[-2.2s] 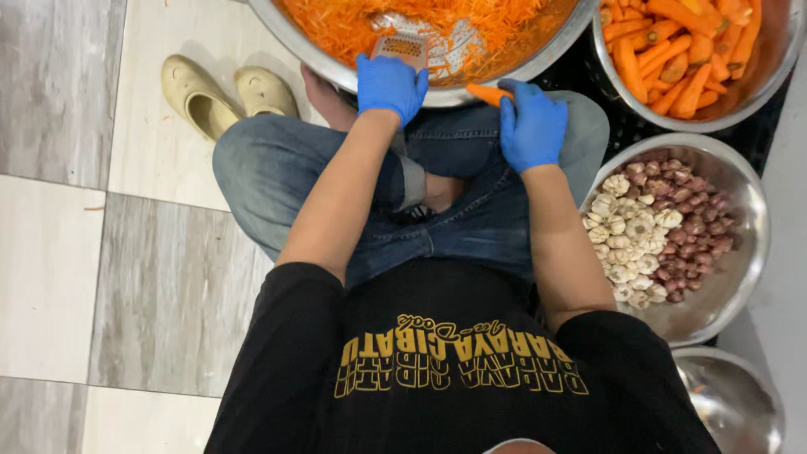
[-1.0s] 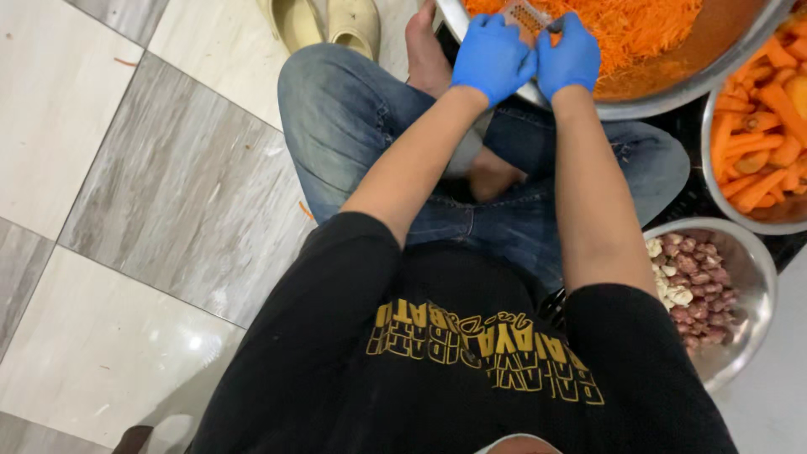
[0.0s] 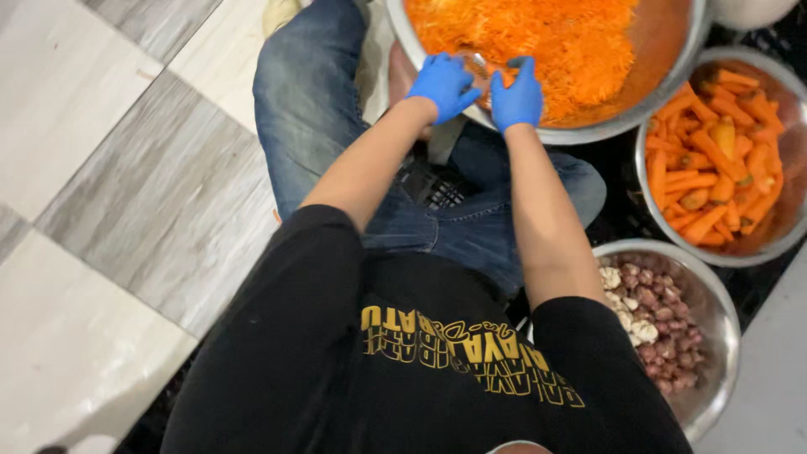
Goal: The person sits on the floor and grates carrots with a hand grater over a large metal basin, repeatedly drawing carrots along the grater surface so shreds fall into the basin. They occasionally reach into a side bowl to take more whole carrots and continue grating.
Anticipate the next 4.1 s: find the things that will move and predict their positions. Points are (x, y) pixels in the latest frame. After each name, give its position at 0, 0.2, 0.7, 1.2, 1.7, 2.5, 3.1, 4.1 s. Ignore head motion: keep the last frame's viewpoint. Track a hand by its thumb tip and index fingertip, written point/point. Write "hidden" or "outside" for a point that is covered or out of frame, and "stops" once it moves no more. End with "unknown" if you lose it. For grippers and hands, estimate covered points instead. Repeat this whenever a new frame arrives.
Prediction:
flat metal hand grater: (474, 71) (482, 82) (476, 92) stops
thick peeled carrot: (508, 76) (514, 94) (496, 133) (509, 137) (510, 136) (512, 150) hidden hidden
left hand: (485, 94)/(470, 89) (484, 116)/(468, 112) (487, 140)/(476, 144) (492, 141)/(484, 145) (496, 147)/(485, 153) stops
right hand: (493, 66)/(516, 55) (505, 82)/(526, 78) (491, 131)/(496, 125) (504, 133)/(518, 128) (511, 129)/(520, 129) (520, 140)/(531, 145) (504, 121)/(513, 127) (502, 120)/(509, 129)

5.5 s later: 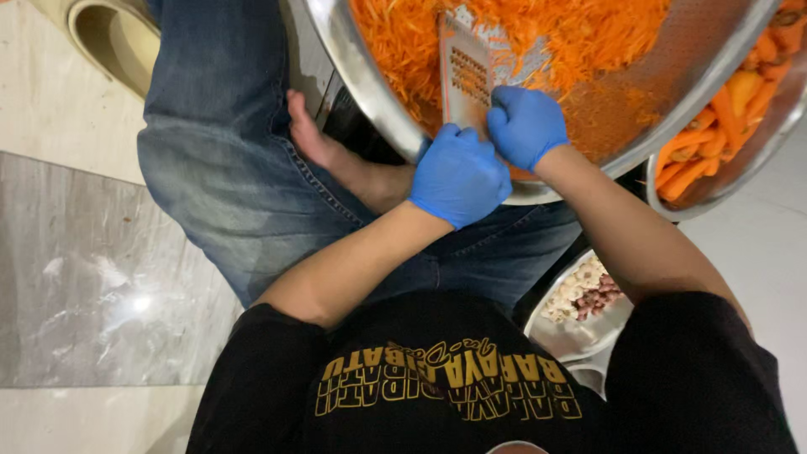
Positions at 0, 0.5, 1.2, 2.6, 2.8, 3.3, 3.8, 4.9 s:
right hand: (492, 98)/(495, 97) (481, 79)/(484, 80) (487, 88)/(488, 90) (480, 66)/(480, 70) (476, 76)/(476, 80) (469, 71)/(468, 72) (469, 59)/(470, 64) (475, 49)/(483, 66)

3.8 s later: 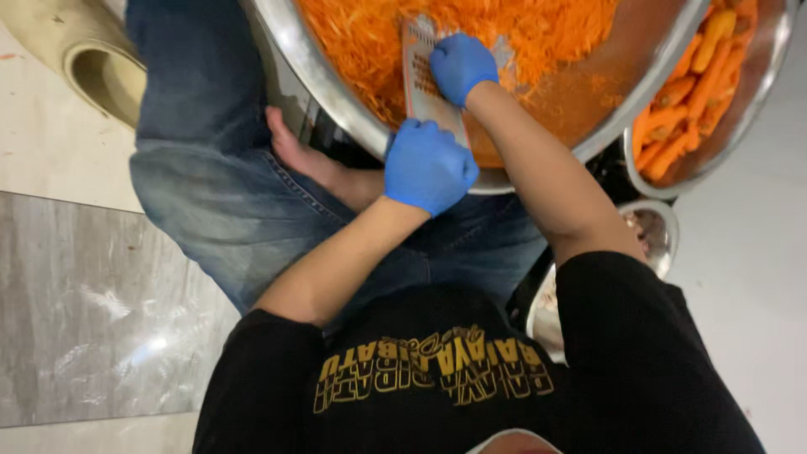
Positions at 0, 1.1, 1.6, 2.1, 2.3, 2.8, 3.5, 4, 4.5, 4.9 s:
right hand: (436, 63)/(439, 69) (441, 54)/(452, 69) (440, 82)/(451, 92) (437, 87)/(451, 99) (433, 68)/(445, 81) (435, 80)/(442, 93) (438, 70)/(450, 80) (442, 61)/(455, 76) (436, 47)/(451, 63) (440, 46)/(453, 66)

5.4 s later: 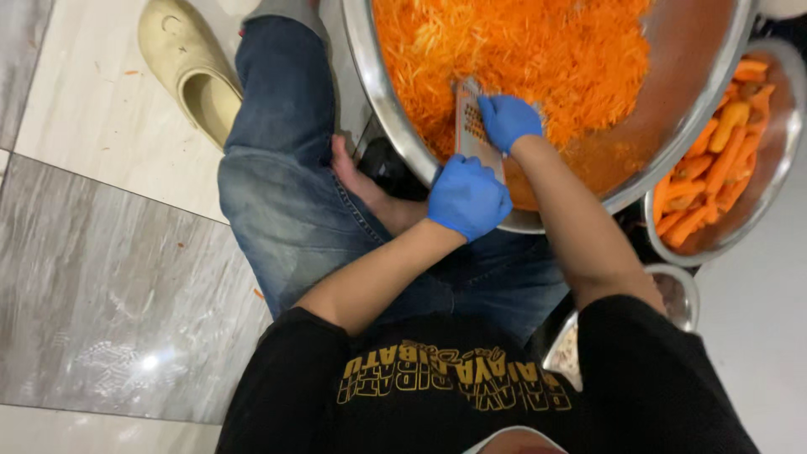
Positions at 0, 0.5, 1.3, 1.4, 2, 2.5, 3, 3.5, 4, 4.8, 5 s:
flat metal hand grater: (474, 126) (475, 123) (452, 129) (453, 128) (448, 130) (456, 130) (462, 129) (472, 123) stops
thin peeled carrot: hidden hidden hidden hidden hidden hidden hidden (533, 183) (478, 159) (488, 158) (487, 149)
left hand: (503, 197)/(488, 200) (486, 176)/(465, 180) (433, 167)/(414, 177) (434, 167)/(414, 176) (426, 171)/(409, 183) (438, 172)/(422, 180) (449, 172)/(430, 181) (469, 169)/(449, 168) (473, 187)/(462, 173) (497, 202)/(481, 196) (498, 202)/(486, 197)
right hand: (476, 95)/(484, 112) outside/(581, 4) (652, 181)/(670, 186) (654, 176)/(673, 180) (660, 164)/(654, 167) (676, 163)/(677, 164) (714, 232)/(717, 233) (551, 204)/(548, 190) (505, 137)/(507, 125) (499, 178)/(489, 152) (496, 165)/(489, 148)

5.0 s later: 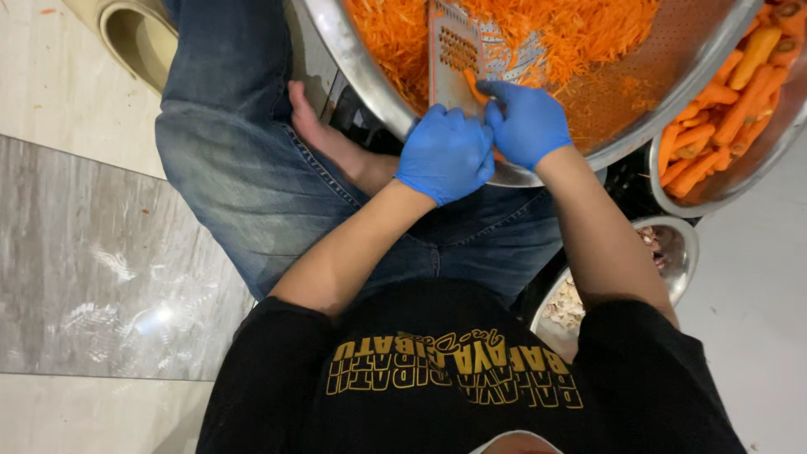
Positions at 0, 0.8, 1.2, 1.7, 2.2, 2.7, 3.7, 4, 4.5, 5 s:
thin peeled carrot: (478, 88) (482, 79) (493, 44) (495, 69) (497, 94) (504, 70) (495, 66) (500, 66) (496, 82) (492, 87)
right hand: (488, 108)/(480, 87) (495, 108)/(481, 77) (504, 59)/(491, 38) (488, 49)/(484, 38) (504, 108)/(497, 87) (502, 74)/(513, 58) (483, 63)/(491, 64) (494, 73)/(512, 76) (509, 75)/(526, 83) (489, 65)/(503, 74)

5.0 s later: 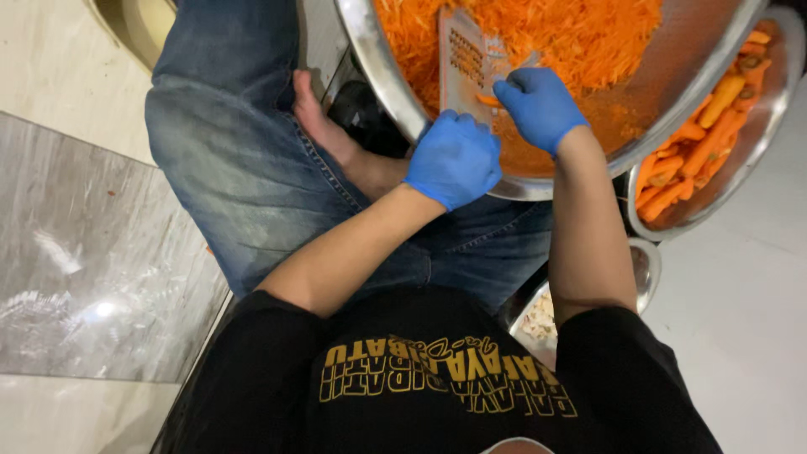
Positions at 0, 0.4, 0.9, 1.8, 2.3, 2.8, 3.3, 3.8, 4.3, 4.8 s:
thin peeled carrot: (490, 101) (487, 95) hidden hidden hidden hidden hidden hidden (482, 80) hidden
right hand: (490, 80)/(502, 90) (486, 76)/(497, 86) (477, 65)/(488, 79) (480, 69)/(489, 77) (476, 51)/(490, 77) (470, 72)/(482, 89) (470, 79)/(477, 94) (468, 69)/(472, 81) (479, 41)/(475, 64) (467, 85)/(478, 96)

